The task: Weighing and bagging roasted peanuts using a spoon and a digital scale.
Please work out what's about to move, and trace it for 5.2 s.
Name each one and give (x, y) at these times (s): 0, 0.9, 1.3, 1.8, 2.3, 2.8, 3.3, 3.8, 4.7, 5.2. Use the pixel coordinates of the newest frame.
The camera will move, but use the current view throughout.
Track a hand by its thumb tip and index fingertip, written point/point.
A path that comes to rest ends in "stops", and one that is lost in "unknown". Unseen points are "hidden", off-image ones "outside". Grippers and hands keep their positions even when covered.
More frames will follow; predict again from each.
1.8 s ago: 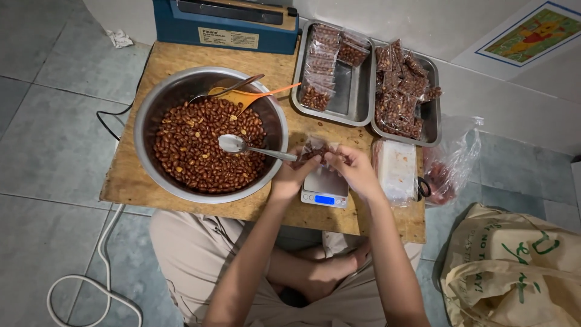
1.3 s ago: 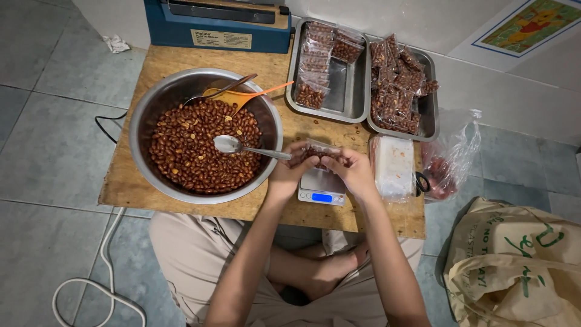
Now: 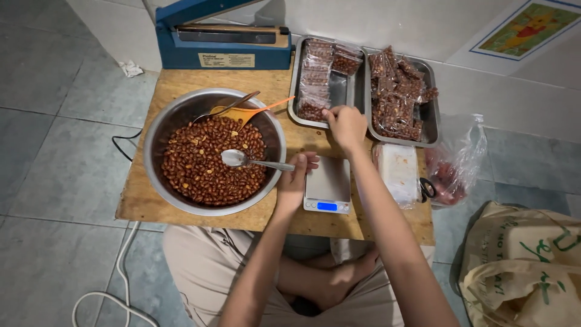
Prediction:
small clear plastic bag: hidden (394, 209) (407, 209) (398, 211) (405, 210) (404, 214) (392, 211) (370, 219) (349, 216) (332, 222)
left hand: (303, 155)/(316, 154) (370, 209)/(368, 207) (397, 205)/(408, 186) (396, 205)/(398, 177) (402, 204)/(398, 203) (407, 210)/(397, 206) (385, 208)/(389, 210) (381, 210)/(377, 207) (337, 208)/(342, 208) (339, 241)/(335, 207)
right hand: (325, 114)/(328, 121) (428, 216)/(428, 212) (426, 217)/(427, 215) (423, 216)/(425, 214) (423, 217)/(423, 214) (407, 222)/(409, 218) (396, 213)/(392, 215) (380, 214)/(383, 208) (360, 226)/(355, 210) (344, 224)/(336, 220)

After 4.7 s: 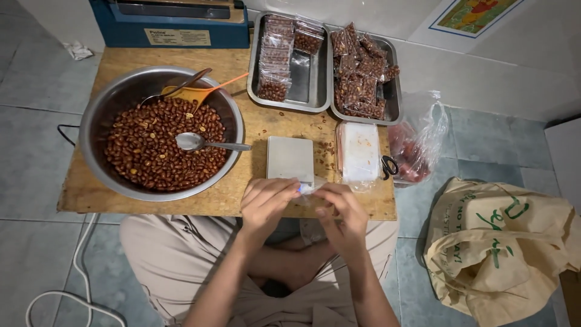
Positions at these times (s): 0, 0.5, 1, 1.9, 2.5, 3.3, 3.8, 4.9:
small clear plastic bag: (307, 196) (292, 203) (264, 204) (168, 218) (268, 199) (296, 156) (291, 157) (298, 160)
silver metal spoon: (207, 144) (207, 144) (207, 144) (194, 133) (273, 126) (340, 152) (325, 154) (209, 150)
left hand: (295, 189)/(301, 188) (299, 222)/(293, 188) (261, 206)/(260, 197) (155, 223)/(160, 210) (268, 204)/(269, 200) (292, 156)/(291, 146) (292, 156)/(292, 147) (267, 142)/(269, 138)
right hand: (317, 206)/(313, 190) (304, 205)/(296, 202) (278, 208)/(270, 202) (217, 118)/(209, 118) (326, 116)/(312, 114) (395, 140)/(380, 139) (362, 149)/(350, 145) (235, 131)/(225, 135)

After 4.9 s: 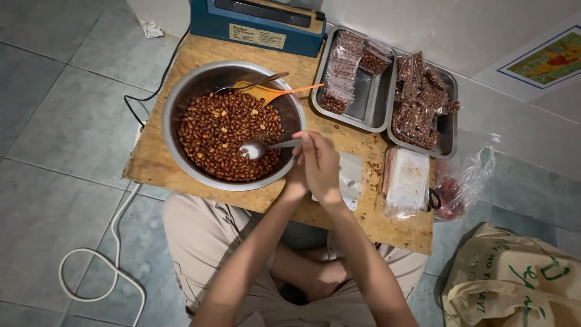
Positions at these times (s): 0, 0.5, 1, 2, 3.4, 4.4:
silver metal spoon: (270, 147) (264, 153) (267, 162) (392, 183) (378, 155) (269, 146)
left hand: (320, 149)/(322, 146) (311, 149)/(319, 150) (309, 152)/(314, 154) (327, 150)/(331, 145) (323, 143)/(326, 140) (315, 169)/(324, 159)
right hand: (308, 135)/(295, 137) (303, 139)/(291, 141) (318, 139)/(305, 142) (449, 187)/(435, 185) (438, 164)/(424, 160) (362, 198)/(359, 191)

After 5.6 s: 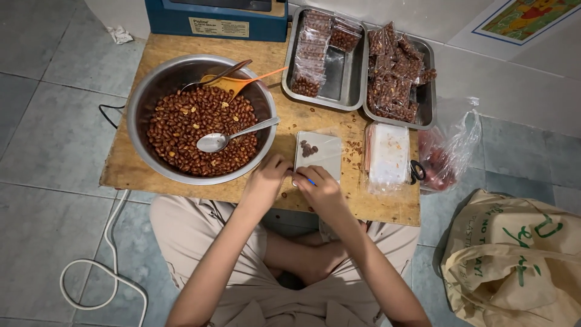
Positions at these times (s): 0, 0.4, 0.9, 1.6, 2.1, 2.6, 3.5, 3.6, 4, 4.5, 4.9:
small clear plastic bag: (318, 148) (318, 148) (318, 148) (318, 148) (318, 148) (318, 148) (318, 148) (318, 148) (318, 148) (318, 148) (296, 148)
silver metal spoon: (231, 136) (231, 136) (231, 136) (231, 136) (231, 136) (231, 136) (231, 136) (216, 134) (246, 115) (245, 132) (254, 130)
left hand: (288, 171)/(289, 167) (290, 181)/(285, 177) (291, 197)/(291, 196) (318, 209)/(321, 208) (316, 209)/(320, 206) (237, 140)/(240, 134) (291, 169)/(287, 164) (291, 162)/(285, 154) (296, 151)/(290, 142) (294, 148)/(292, 144) (297, 139)/(296, 140)
right hand: (297, 180)/(296, 176) (316, 189)/(309, 185) (322, 191)/(315, 189) (333, 192)/(329, 188) (332, 190)/(332, 183) (247, 139)/(238, 130) (247, 115)/(251, 103) (237, 117)/(242, 104) (265, 106)/(255, 95) (278, 111)/(269, 103) (299, 112)/(290, 103)

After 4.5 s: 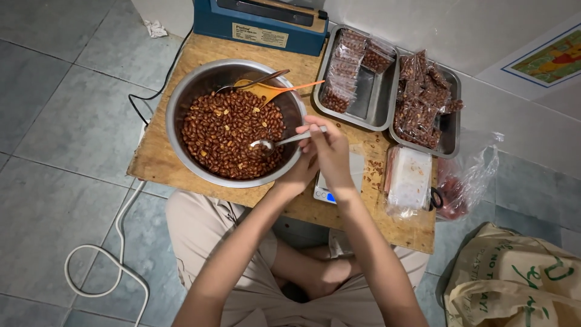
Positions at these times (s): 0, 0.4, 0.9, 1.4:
small clear plastic bag: (354, 163) (329, 163) (343, 164) (347, 161)
silver metal spoon: (281, 142) (289, 140) (353, 142) (408, 165)
left hand: (319, 162)/(317, 157) (326, 154)/(323, 154) (327, 164)/(325, 147) (336, 177)/(331, 141)
right hand: (315, 125)/(306, 117) (334, 128)/(326, 119) (411, 139)/(404, 128) (465, 169)/(457, 159)

